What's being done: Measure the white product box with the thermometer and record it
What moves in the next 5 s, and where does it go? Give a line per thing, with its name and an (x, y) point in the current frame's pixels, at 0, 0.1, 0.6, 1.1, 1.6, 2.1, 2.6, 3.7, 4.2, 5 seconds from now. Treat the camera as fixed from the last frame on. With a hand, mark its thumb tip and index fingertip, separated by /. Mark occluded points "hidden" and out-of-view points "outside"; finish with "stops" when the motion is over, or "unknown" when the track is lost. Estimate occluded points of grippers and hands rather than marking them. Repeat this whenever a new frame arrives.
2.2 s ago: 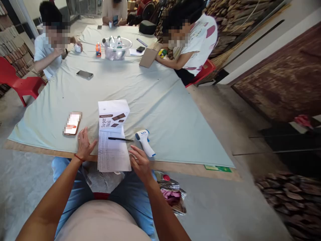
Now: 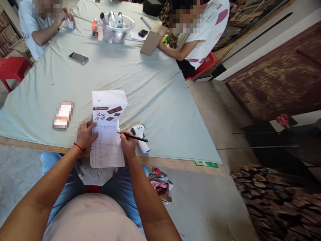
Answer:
black pen: (133, 137) (133, 136) (135, 136) (108, 133) (107, 138) (113, 134) (116, 135) (122, 135) stops
right hand: (122, 134)/(121, 133) (122, 134)/(121, 133) (126, 132)/(123, 132) (115, 137)/(112, 134) (117, 139)/(114, 138) (121, 138)/(118, 136) (123, 140)/(121, 138) (134, 142)/(139, 137) stops

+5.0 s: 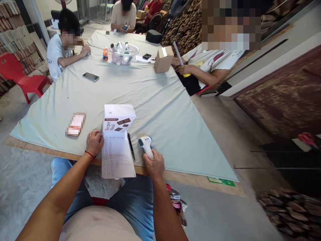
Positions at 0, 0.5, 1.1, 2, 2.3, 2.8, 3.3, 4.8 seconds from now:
white and blue infrared thermometer: (147, 147) (131, 142) (122, 128) (121, 128) (121, 128) (121, 126) (122, 126) (156, 150)
white Super Meal product box: (118, 118) (117, 118) (115, 112) (115, 112) (115, 111) (117, 109) (117, 108) (119, 116)
left hand: (101, 139)/(102, 138) (108, 128)/(104, 118) (105, 119)/(104, 119) (105, 120)/(104, 119) (105, 119)/(104, 118) (105, 117)/(105, 117) (105, 117)/(105, 116) (110, 124)/(106, 118)
right hand: (145, 153)/(148, 150) (125, 151)/(125, 149) (118, 132)/(118, 137) (116, 133)/(117, 136) (116, 132)/(117, 135) (115, 130)/(118, 133) (118, 131)/(120, 134) (132, 148)/(132, 148)

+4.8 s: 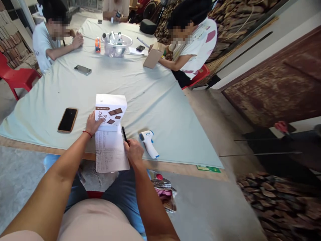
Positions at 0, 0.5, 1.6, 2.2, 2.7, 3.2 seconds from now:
black pen: (125, 137) (132, 142) (121, 138) stops
left hand: (103, 119)/(99, 113) (104, 136)/(101, 132) (107, 139)/(107, 134) stops
right hand: (125, 142)/(126, 142) (123, 136)/(123, 136) (112, 137)/(112, 137) stops

